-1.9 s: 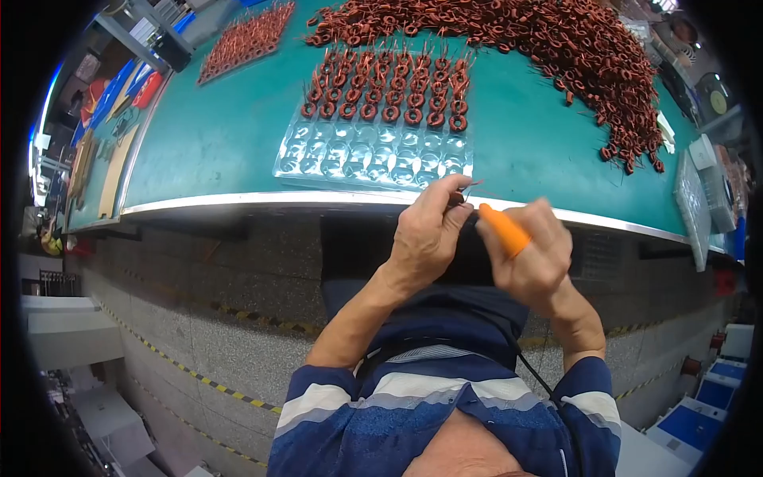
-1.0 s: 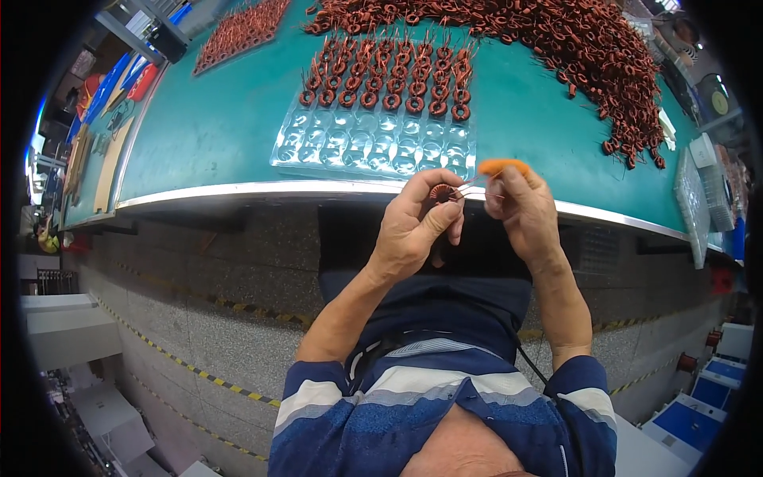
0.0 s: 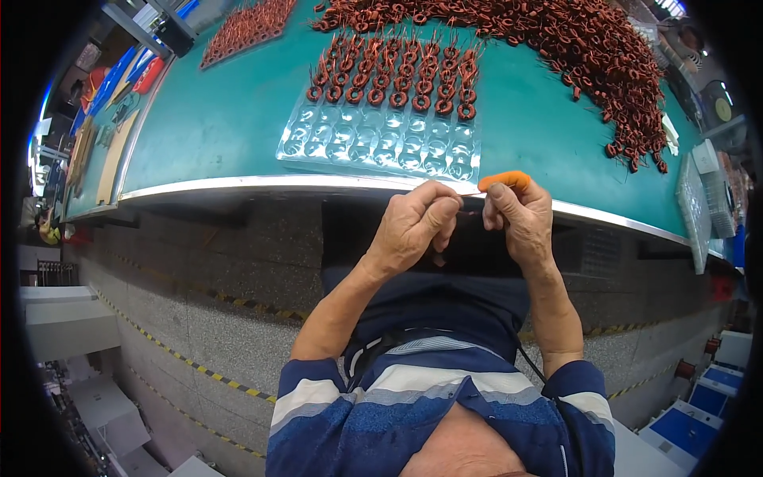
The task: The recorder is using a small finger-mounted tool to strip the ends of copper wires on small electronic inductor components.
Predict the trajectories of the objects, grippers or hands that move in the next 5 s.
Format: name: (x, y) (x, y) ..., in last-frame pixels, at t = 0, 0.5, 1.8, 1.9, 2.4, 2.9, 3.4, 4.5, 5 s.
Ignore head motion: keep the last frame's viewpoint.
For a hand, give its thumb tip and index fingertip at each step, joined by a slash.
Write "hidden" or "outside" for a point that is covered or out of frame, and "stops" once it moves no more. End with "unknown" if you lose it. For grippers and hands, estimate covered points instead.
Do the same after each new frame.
copper wire toroidal inductor: (451, 207) (448, 205) (466, 218) (467, 218) (473, 214) (478, 213) (484, 219) (436, 207) (420, 204)
left hand: (453, 207)/(459, 199) (453, 204)/(467, 197) (475, 236)/(464, 204) (476, 237)/(464, 205) (482, 229)/(472, 204) (486, 223)/(484, 193) (488, 225)/(494, 208) (455, 217)/(454, 199) (427, 220)/(424, 198)
right hand: (495, 184)/(482, 180) (503, 195)/(492, 192) (489, 207)/(486, 208) (490, 209)/(487, 209) (504, 209)/(498, 210) (500, 213)/(504, 198) (502, 215)/(500, 196) (657, 327)/(654, 304) unknown

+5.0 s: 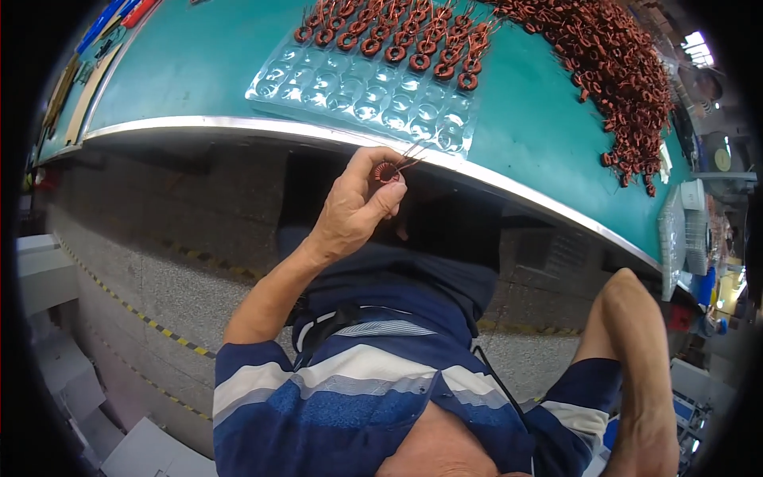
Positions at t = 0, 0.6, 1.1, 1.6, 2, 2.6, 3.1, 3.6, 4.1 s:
copper wire toroidal inductor: (386, 174) (383, 169) (389, 172) (385, 188) (388, 184) (376, 180) (381, 181) (259, 58) hidden
left hand: (392, 192)/(392, 168) (392, 181)/(399, 152) (389, 185)/(395, 161) (402, 201)/(398, 170) (406, 197)/(404, 172) (393, 192)/(391, 171) (394, 182)/(404, 170) (266, 56)/(267, 53) (265, 53)/(266, 51)

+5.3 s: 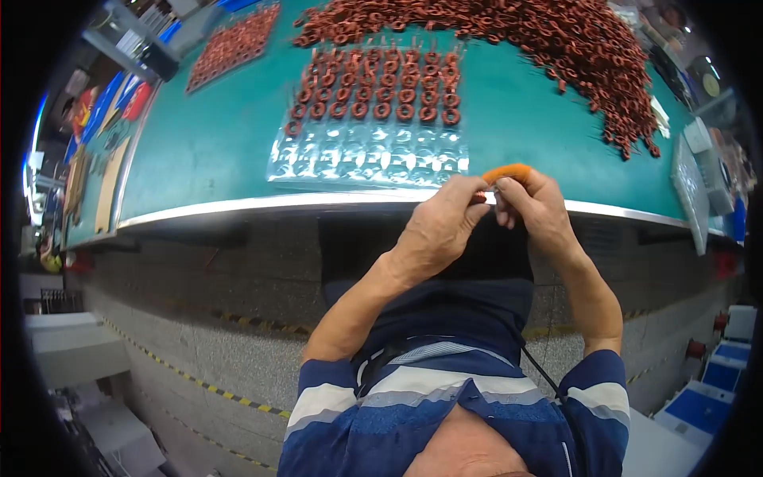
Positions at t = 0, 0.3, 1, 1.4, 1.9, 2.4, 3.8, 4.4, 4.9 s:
copper wire toroidal inductor: (478, 198) (469, 210) (463, 199) (456, 207) (435, 198) (455, 221) (452, 212) (461, 225) (446, 224)
left hand: (480, 207)/(481, 182) (478, 219)/(480, 209) (456, 184)/(468, 188) (467, 216)/(475, 196) (450, 210)/(450, 183) (465, 233)/(469, 207) (461, 219)/(459, 198) (457, 242)/(460, 214) (450, 234)/(453, 215)
right hand: (501, 181)/(486, 186) (487, 192)/(478, 189) (482, 201)/(485, 193) (496, 189)/(489, 188) (491, 221)/(477, 196) (522, 193)/(492, 208) (512, 207)/(512, 192) (477, 213)/(468, 217) (479, 213)/(470, 217)

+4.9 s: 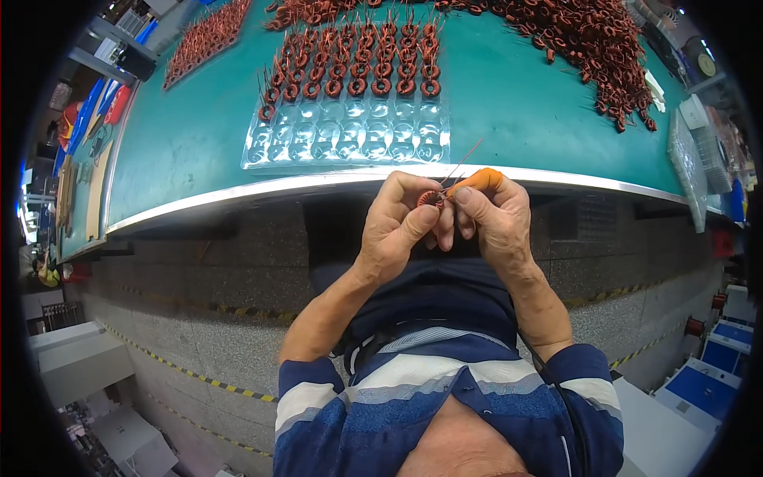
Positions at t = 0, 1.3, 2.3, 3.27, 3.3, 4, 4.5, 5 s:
copper wire toroidal inductor: (430, 202) (414, 194) (285, 104) (279, 115) stops
copper wire toroidal inductor: hidden hidden hidden hidden hidden (446, 163) (484, 195) (497, 190)
left hand: (433, 212)/(436, 191) (414, 197)/(424, 190) (285, 103)/(286, 100) (246, 153)/(251, 133) (244, 156)/(245, 135) (442, 166)/(446, 163) (473, 201)/(485, 178) (481, 187)/(482, 186)
right hand: (464, 188)/(455, 193) (451, 172)/(437, 175) (560, 137)/(546, 132) (552, 66)/(551, 58) (552, 71)/(550, 62) (493, 161)/(508, 127) (518, 188)/(501, 176) (523, 202)/(536, 191)

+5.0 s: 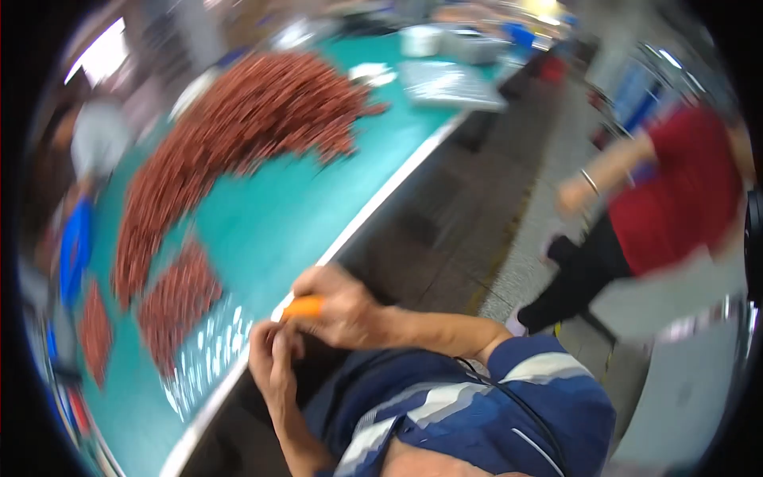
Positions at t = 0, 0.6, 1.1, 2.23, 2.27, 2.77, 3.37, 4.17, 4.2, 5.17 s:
copper wire toroidal inductor: (281, 327) (269, 347) (265, 360) (253, 381) (254, 375) (265, 354) (233, 378) (246, 356) (244, 357) (174, 366)
left hand: (278, 330)/(282, 327) (264, 346)/(270, 338) (280, 351)/(274, 341) (262, 363)/(253, 356) (266, 359)/(257, 353) (284, 360)/(264, 347) (242, 381)/(236, 368) (253, 354)/(250, 345) (253, 355)/(248, 346) (181, 399)/(174, 391)
right hand: (295, 321)/(293, 308) (290, 320)/(283, 315) (281, 328)/(282, 329) (282, 304)/(275, 303) (280, 308)/(275, 309) (267, 320)/(271, 326) (246, 352)/(251, 352) (245, 341)/(244, 333) (243, 342)/(243, 334) (169, 351)/(168, 337)

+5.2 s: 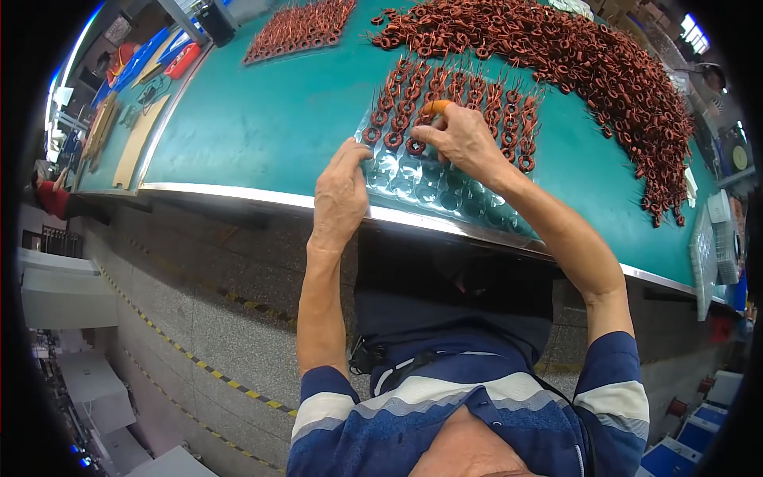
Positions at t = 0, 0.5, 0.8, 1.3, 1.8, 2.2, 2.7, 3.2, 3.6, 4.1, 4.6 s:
copper wire toroidal inductor: hidden hidden hidden hidden (634, 143) (558, 175) (556, 186) (554, 190) (504, 187) (519, 205) (527, 220)
left hand: (362, 165)/(367, 152) (359, 193)/(360, 173) (379, 206)/(367, 175) (428, 210)/(429, 190) (518, 191)/(522, 176) (556, 178)/(558, 181) (555, 175)/(561, 182) (552, 182)/(558, 192) (527, 197)/(528, 170) (530, 213)/(533, 196) (536, 226)/(536, 214)
right hand: (420, 128)/(426, 117) (620, 172)/(628, 152) (637, 192)/(644, 178) (640, 166)/(640, 149) (642, 129)/(638, 119) (572, 161)/(567, 140) (569, 190)/(575, 182) (579, 180)/(570, 166) (541, 182)/(524, 174) (564, 196)/(550, 194) (554, 207)/(541, 200)

